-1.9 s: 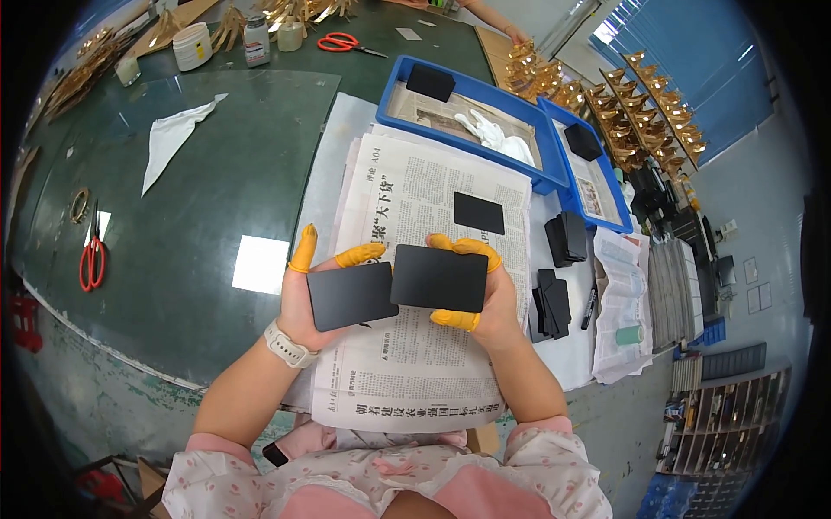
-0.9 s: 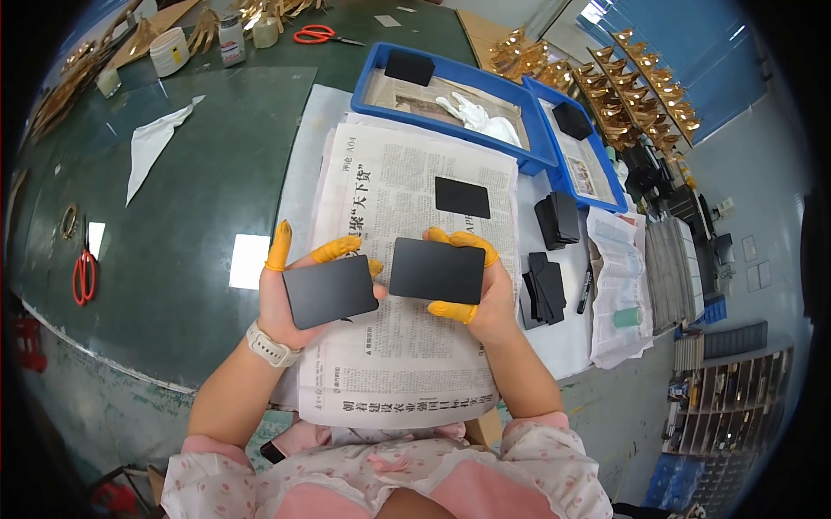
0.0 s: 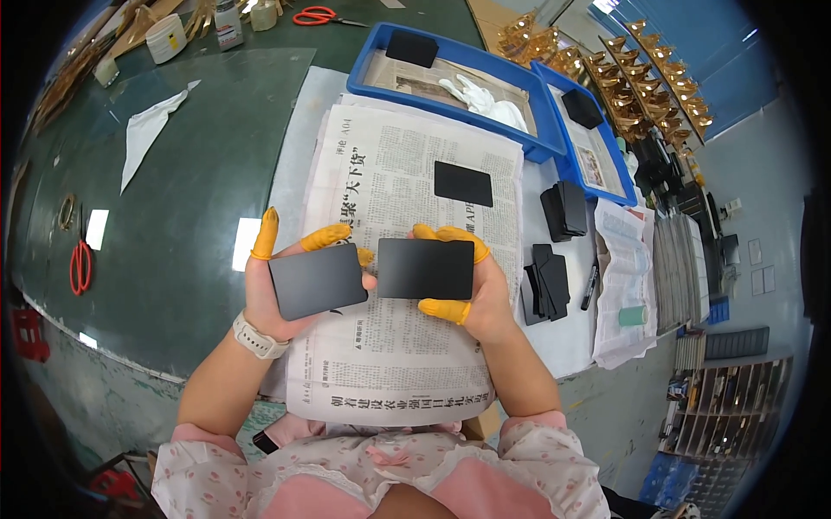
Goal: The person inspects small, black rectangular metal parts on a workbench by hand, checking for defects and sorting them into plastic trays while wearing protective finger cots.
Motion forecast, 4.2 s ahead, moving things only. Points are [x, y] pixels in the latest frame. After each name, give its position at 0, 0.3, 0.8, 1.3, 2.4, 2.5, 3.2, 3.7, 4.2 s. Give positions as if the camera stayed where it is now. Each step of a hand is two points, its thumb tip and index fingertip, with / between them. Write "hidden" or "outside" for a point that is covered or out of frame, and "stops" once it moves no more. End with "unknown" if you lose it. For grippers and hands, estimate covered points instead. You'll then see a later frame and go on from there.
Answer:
stack of black metal plates: [318, 280] [317, 277] hidden hidden [267, 265] [320, 278] stops
black metal plate: [425, 269] [427, 268] [403, 260] hidden [422, 274] [432, 266] [423, 265] stops
left hand: [257, 204]/[340, 220] [266, 202]/[342, 216] [285, 190]/[343, 207] [285, 190]/[337, 204] [269, 207]/[299, 204] [273, 202]/[342, 215] [260, 205]/[341, 220] stops
right hand: [410, 304]/[428, 225] [413, 301]/[429, 221] [396, 288]/[422, 214] [379, 262]/[416, 188] [410, 297]/[429, 233] [417, 298]/[442, 221] [409, 303]/[439, 215] stops

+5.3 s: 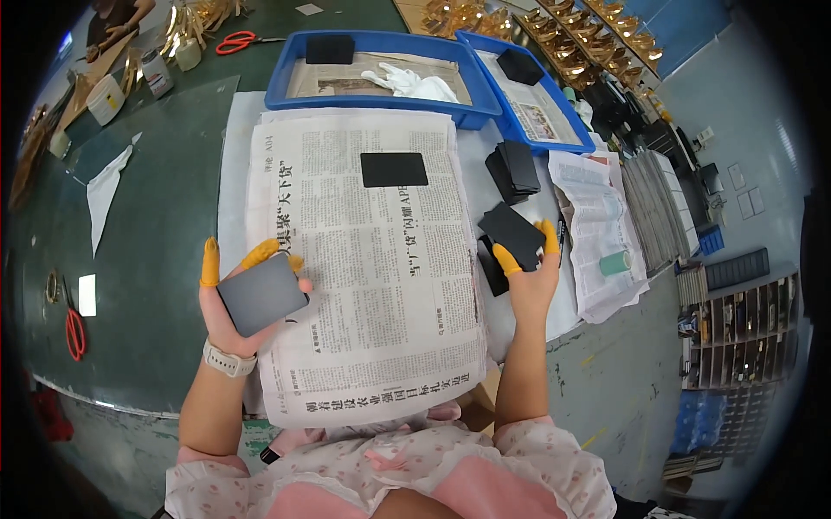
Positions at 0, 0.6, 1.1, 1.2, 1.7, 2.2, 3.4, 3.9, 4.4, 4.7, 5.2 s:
black metal plate: [512, 235] [474, 259] [365, 277] [364, 277] [363, 280] [361, 280] [359, 283] [414, 257] [461, 234] [513, 242] hidden
left hand: [200, 239]/[265, 234] [195, 241]/[259, 235] [202, 232]/[274, 235] [202, 231]/[273, 235] [204, 230]/[276, 239] [203, 228]/[275, 237] [205, 230]/[274, 239] [204, 230]/[274, 241] stops
right hand: [489, 243]/[531, 216] [454, 282]/[500, 222] [353, 320]/[376, 225] [352, 318]/[376, 224] [351, 316]/[371, 227] stops

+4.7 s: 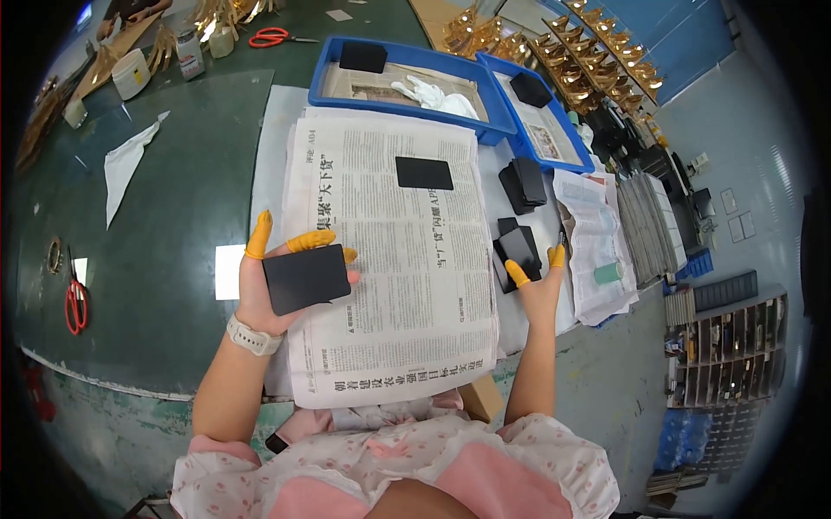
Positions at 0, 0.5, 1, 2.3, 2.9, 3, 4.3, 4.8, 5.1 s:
black metal plate: [423, 173] [425, 175] [334, 243] [307, 267] [302, 274] [307, 270] stops
newspaper sheet: [388, 247] [388, 247] [388, 247] [391, 271] [391, 305] stops
left hand: [252, 208]/[324, 229] [253, 211]/[324, 229] [260, 211]/[324, 214] [250, 211]/[320, 212] [254, 213]/[324, 211] [255, 212]/[326, 210] [256, 213]/[324, 218] [252, 213]/[325, 210] [251, 212]/[325, 209]
right hand: [506, 255]/[551, 237] [421, 185]/[427, 137] [348, 274]/[336, 179] [416, 183]/[396, 107] [331, 331]/[290, 249] [326, 317]/[297, 229] [340, 363]/[286, 312] [348, 286]/[320, 202] [346, 287]/[320, 198]

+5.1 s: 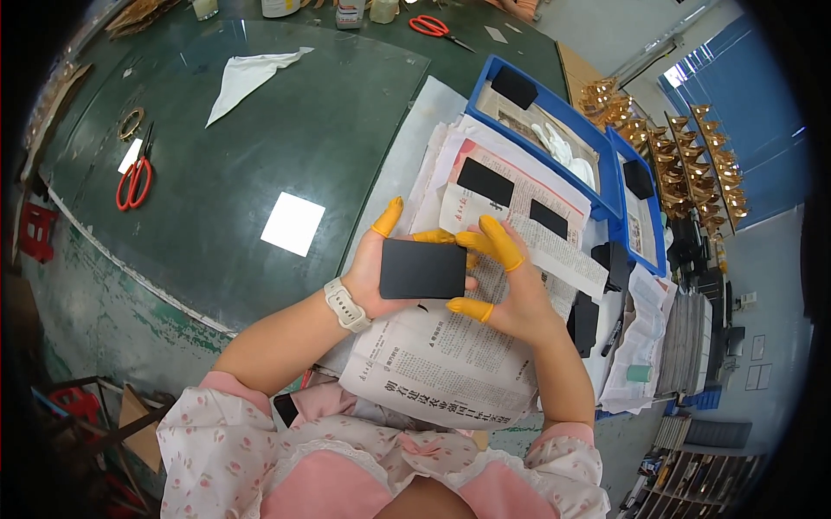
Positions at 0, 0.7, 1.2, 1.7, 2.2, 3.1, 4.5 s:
stack of black metal plates: [423, 271] [423, 270] [417, 271] [414, 271] [422, 271] [430, 298] hidden
black metal plate: [423, 269] [518, 270] [421, 267] [416, 268] [424, 269] hidden hidden
left hand: [384, 190]/[459, 223] [386, 187]/[458, 220] [377, 189]/[446, 213] [374, 193]/[448, 221] [379, 188]/[456, 224] [375, 194]/[428, 225] [458, 245]/[472, 247]
right hand: [448, 301]/[471, 214] [527, 284]/[547, 176] [405, 299]/[417, 198] [418, 337]/[435, 240] [446, 302]/[483, 221] [417, 295]/[411, 255] [420, 265]/[430, 252]

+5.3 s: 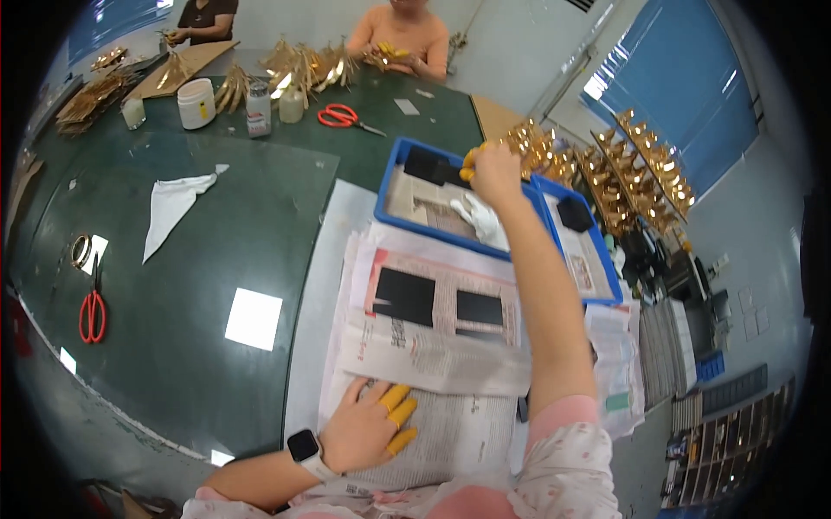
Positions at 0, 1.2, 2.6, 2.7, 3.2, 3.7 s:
stack of black metal plates: [453, 174] [440, 171] [431, 176] stops
newspaper sheet: [441, 402] [441, 402] [589, 328] [637, 325] [645, 353] [616, 356]
left hand: [403, 425]/[402, 398] [412, 430]/[404, 403] [395, 419]/[407, 394] [395, 418]/[409, 396] [389, 414]/[402, 397] [388, 413]/[399, 396]
right hand: [466, 163]/[463, 159] [445, 154]/[450, 157] [632, 378]/[630, 370] [636, 390]/[637, 380] [628, 404]/[631, 393] [622, 400]/[619, 397]

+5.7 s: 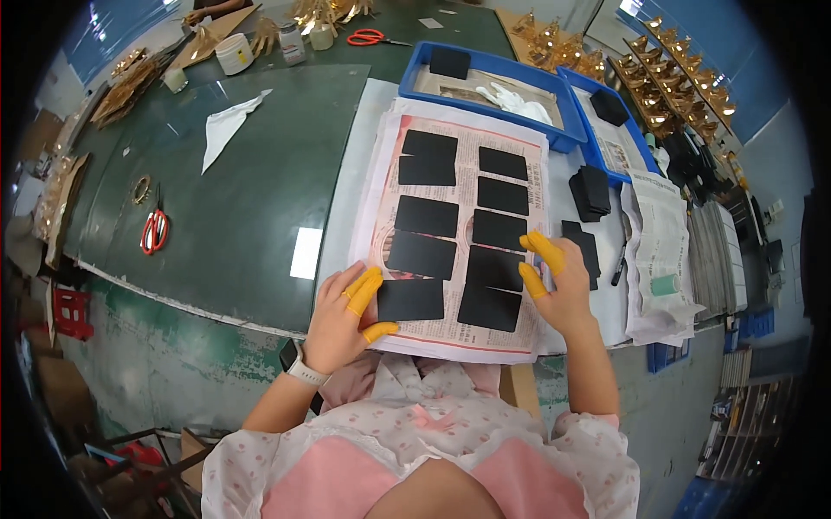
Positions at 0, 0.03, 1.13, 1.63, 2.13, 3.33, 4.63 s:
black metal plate: [410, 300] [409, 300] [452, 233] [458, 236] [391, 242] [366, 217] [377, 219]
left hand: [385, 317]/[372, 274] [384, 318]/[371, 272] [421, 264]/[401, 193] [428, 270]/[409, 198] [334, 184]/[407, 194] [310, 177]/[372, 169] [318, 175]/[381, 174]
right hand: [519, 261]/[523, 234] [521, 264]/[527, 237] [469, 259]/[490, 180] [452, 268]/[482, 168] [391, 263]/[372, 200] [431, 294]/[437, 246] [434, 283]/[430, 213]

